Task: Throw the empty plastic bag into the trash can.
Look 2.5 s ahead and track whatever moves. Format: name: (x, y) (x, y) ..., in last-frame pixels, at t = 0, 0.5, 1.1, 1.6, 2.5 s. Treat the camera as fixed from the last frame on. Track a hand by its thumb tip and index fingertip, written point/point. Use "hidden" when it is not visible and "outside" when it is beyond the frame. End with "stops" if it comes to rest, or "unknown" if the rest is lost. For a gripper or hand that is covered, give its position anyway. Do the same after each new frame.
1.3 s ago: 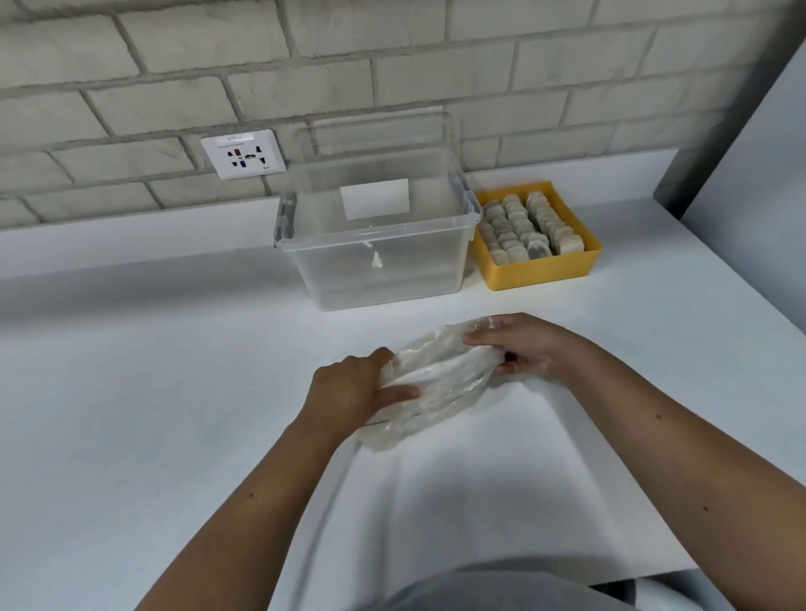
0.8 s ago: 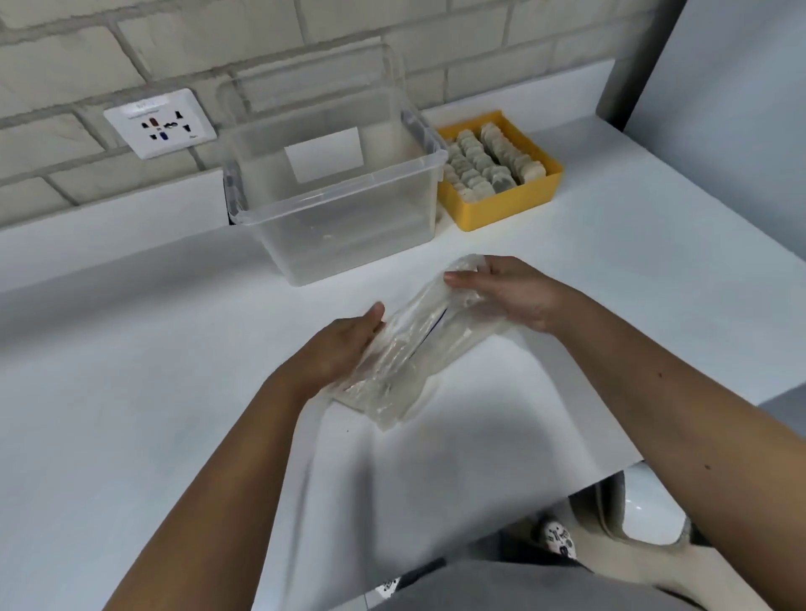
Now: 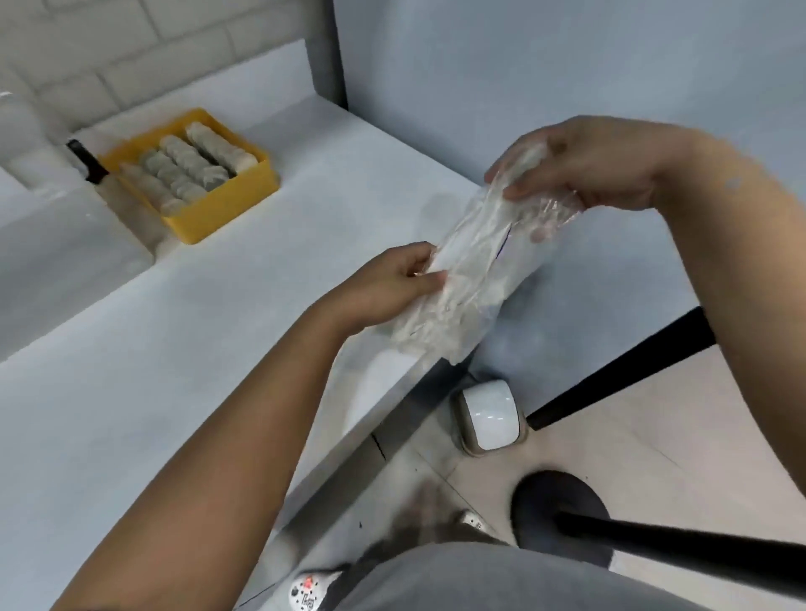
clear plastic bag: (485, 258) (548, 366) (526, 413) (506, 424) hidden
white trash can lid: (490, 415) (490, 415) (497, 405) (497, 396) (492, 408)
left hand: (443, 273)/(447, 277) (533, 361)/(528, 354) (488, 407)/(474, 381) (492, 408)/(479, 375) (473, 413)/(477, 388)
right hand: (510, 197)/(491, 186) (571, 326)/(562, 313) (542, 419)/(542, 407) (519, 431)/(525, 423) (503, 416)/(510, 391)

